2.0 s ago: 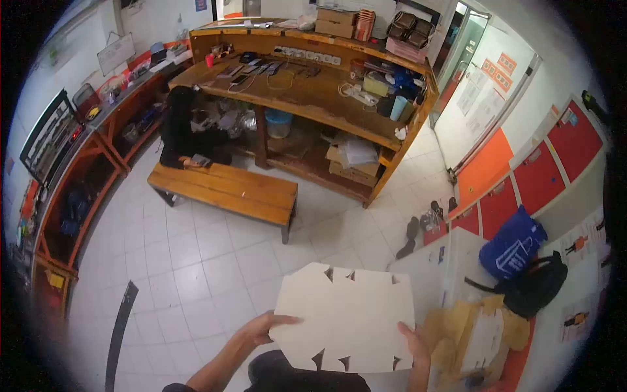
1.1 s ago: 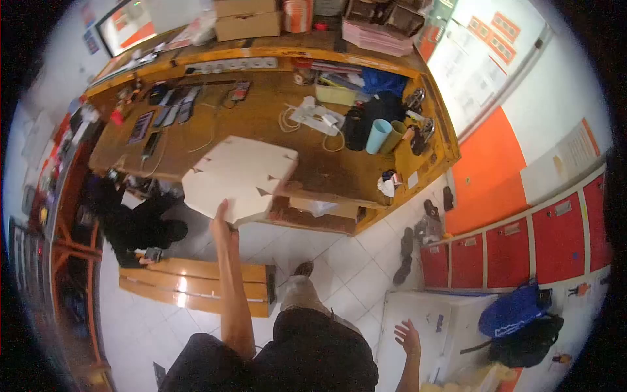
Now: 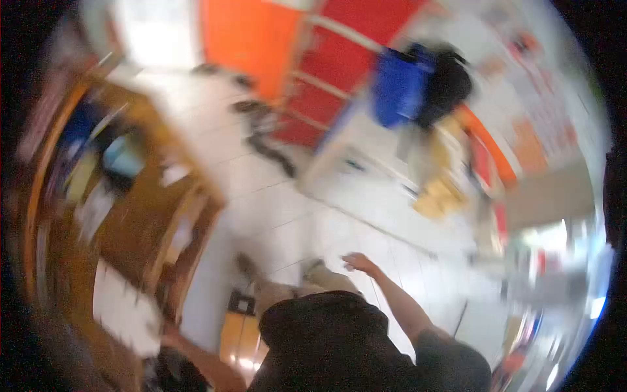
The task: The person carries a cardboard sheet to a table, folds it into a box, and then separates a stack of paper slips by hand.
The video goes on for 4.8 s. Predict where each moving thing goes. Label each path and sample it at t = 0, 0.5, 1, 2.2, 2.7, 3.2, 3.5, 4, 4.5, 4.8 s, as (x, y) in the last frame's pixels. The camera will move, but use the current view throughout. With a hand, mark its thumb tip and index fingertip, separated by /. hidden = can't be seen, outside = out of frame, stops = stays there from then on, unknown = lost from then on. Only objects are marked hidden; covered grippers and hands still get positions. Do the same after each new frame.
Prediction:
left hand: (140, 311)/(138, 305) (293, 248)/(289, 243) (468, 245)/(463, 242) (489, 254)/(480, 249) (488, 255)/(482, 253) (481, 257)/(479, 255) (489, 254)/(485, 252) (506, 229)/(506, 224) (504, 241)/(506, 234) (501, 241)/(502, 237)
right hand: (342, 258)/(342, 259) (413, 292)/(407, 294) (474, 271)/(467, 269) (509, 224)/(508, 218) (489, 226)/(485, 219) (494, 227)/(490, 220) (519, 233)/(515, 230) (505, 263)/(504, 262) (499, 251)/(497, 251) (495, 251)/(494, 251)

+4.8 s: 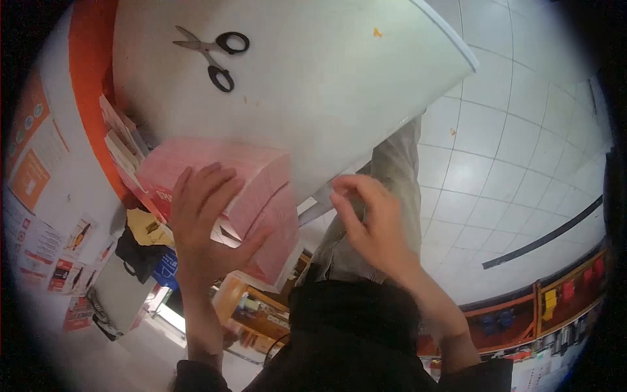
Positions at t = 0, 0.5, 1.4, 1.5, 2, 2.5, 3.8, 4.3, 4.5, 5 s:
stack of red and cream printed box blanks: (235, 206) (234, 202) (226, 198) (252, 246) (252, 246) (252, 246) (272, 245) (266, 241) (252, 237) (205, 227)
left hand: (259, 225)/(241, 184) (259, 221)/(251, 177) (258, 209)/(251, 171) (267, 212)/(250, 178) (275, 314)/(256, 310) (357, 305)/(350, 297) (342, 281)/(339, 274) (347, 281)/(343, 274) (345, 283)/(339, 275) (265, 297)/(271, 286)
right hand: (337, 200)/(341, 188) (335, 197)/(348, 178) (329, 199)/(340, 177) (328, 200)/(338, 178) (324, 191)/(339, 159) (327, 230)/(337, 195) (274, 272)/(277, 251) (275, 268)/(276, 250) (276, 266)/(279, 249) (276, 258)/(278, 243)

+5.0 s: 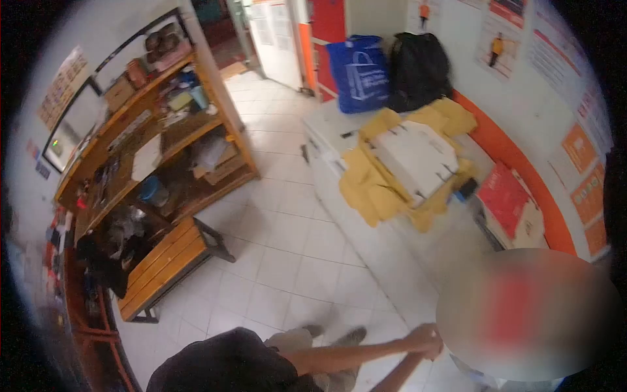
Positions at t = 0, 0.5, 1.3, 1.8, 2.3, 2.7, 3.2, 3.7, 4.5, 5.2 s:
stack of red and cream printed box blanks: (505, 309) (492, 310) (495, 310) (495, 310) (491, 312) (496, 310) (512, 310) (546, 297) (541, 287) (544, 287)
black-handled scissors: (525, 323) (525, 323) (525, 323) (525, 323) (525, 323) (525, 323) (525, 323) (522, 326) (517, 330) (513, 346)
left hand: (448, 330)/(445, 332) (443, 321)/(443, 315) (456, 296)/(457, 306) (476, 295)/(471, 303) (484, 310)/(475, 301) (495, 309)/(489, 300) (521, 309)/(513, 297) (558, 290)/(552, 279) (541, 281)/(537, 280) (548, 272)/(542, 269)
right hand: (450, 330)/(449, 327) (449, 335)/(447, 334) (454, 340)/(455, 333) (456, 339)/(456, 333) (476, 357)/(467, 342) (499, 351)/(485, 340) (510, 349)/(498, 342) (557, 325)/(554, 321) (522, 330)/(527, 329) (512, 341)/(511, 341)

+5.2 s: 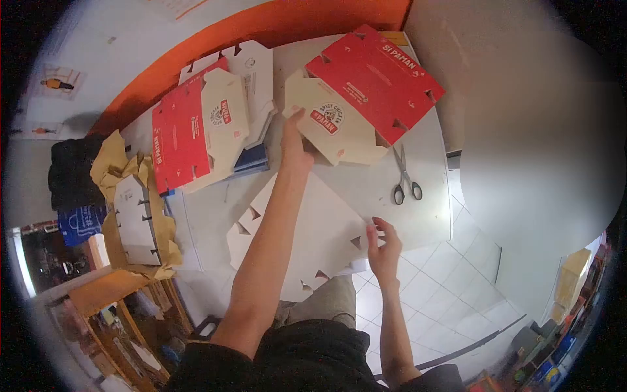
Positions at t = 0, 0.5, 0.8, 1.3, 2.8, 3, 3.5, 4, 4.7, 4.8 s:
white die-cut cardboard sheets: (299, 235) (298, 242) (308, 243) (258, 306) (148, 369) (144, 365) (142, 359) stops
stack of red and cream printed box blanks: (358, 96) (368, 108) (368, 108) hidden hidden hidden hidden hidden hidden hidden
left hand: (306, 109)/(305, 105) (244, 277)/(244, 273) (272, 284)/(273, 282) (232, 337)/(231, 327) (156, 385)/(163, 384) (155, 379)/(159, 378) (149, 370)/(155, 370) (148, 372)/(150, 371) (153, 370)/(155, 369) (153, 370)/(155, 370)
right hand: (371, 229)/(375, 223) (345, 235)/(365, 225) (352, 229)/(371, 222) (248, 299)/(265, 285) (136, 358)/(139, 351) (134, 360)/(136, 353) (135, 355)/(136, 347) (137, 356)/(139, 350) stops

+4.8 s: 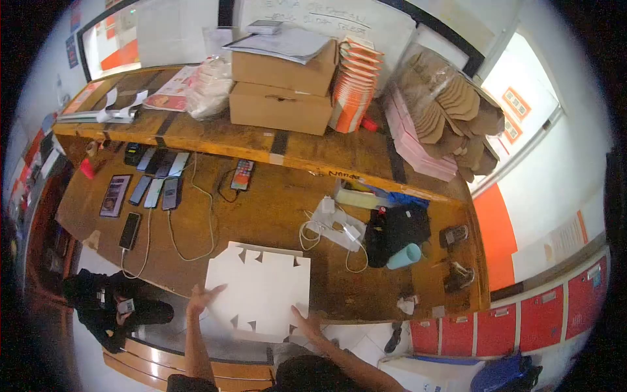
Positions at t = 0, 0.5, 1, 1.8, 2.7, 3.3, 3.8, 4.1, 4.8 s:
brown cardboard box with slotted flap: (280, 109) (280, 109) (282, 108) (269, 110) (198, 97) (195, 98) (205, 101) (202, 100) (179, 96)
brown cardboard box topped with papers: (284, 69) (284, 69) (284, 69) (283, 72) (223, 64) (227, 65) (225, 72) (214, 70) (184, 64)
clear plastic bag of white items: (210, 89) (210, 89) (210, 89) (203, 84) (156, 75) (132, 85) stops
left hand: (221, 292)/(216, 286) (201, 272)/(185, 265) (220, 174)/(197, 155) (197, 117)/(181, 88) (151, 101)/(149, 84) (168, 59)/(169, 59) (167, 72)/(159, 70) (162, 73)/(152, 71) (138, 82)/(133, 77)
right hand: (291, 307)/(297, 307) (333, 267)/(338, 257) (329, 115)/(334, 116) (313, 102)/(317, 101) (227, 85)/(248, 84) (251, 55)/(255, 58) (263, 68)/(258, 72) (246, 61)/(242, 67) (215, 62)/(229, 58)

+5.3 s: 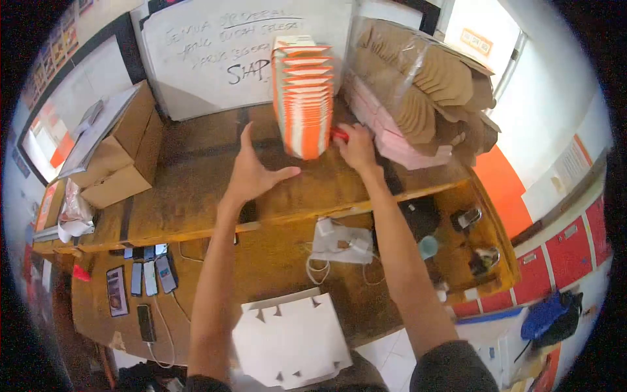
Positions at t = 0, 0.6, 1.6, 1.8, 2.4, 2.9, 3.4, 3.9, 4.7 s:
white die-cut cardboard sheets: (281, 299) (281, 299) (281, 299) (281, 299) (281, 299) (281, 299) (281, 299) (281, 299) (293, 343)
stack of orange and white cartons: (304, 98) (338, 92) (351, 98) stops
small red object: (339, 134) (371, 158) stops
left hand: (295, 169)/(250, 124) (361, 147)/(329, 102) (370, 56)/(363, 51) (334, 220)/(334, 215) (230, 365)/(224, 366) (239, 348)/(237, 347) (238, 343)/(241, 354) (229, 353)/(240, 348) (287, 383)/(293, 370)
right hand: (339, 139)/(342, 123) (368, 161)/(378, 149) (368, 159)/(376, 150) (368, 158)/(377, 152) (339, 323)/(343, 317) (327, 335)/(336, 329) (328, 333)/(338, 326) (333, 329)/(339, 326) (267, 298)/(282, 295)

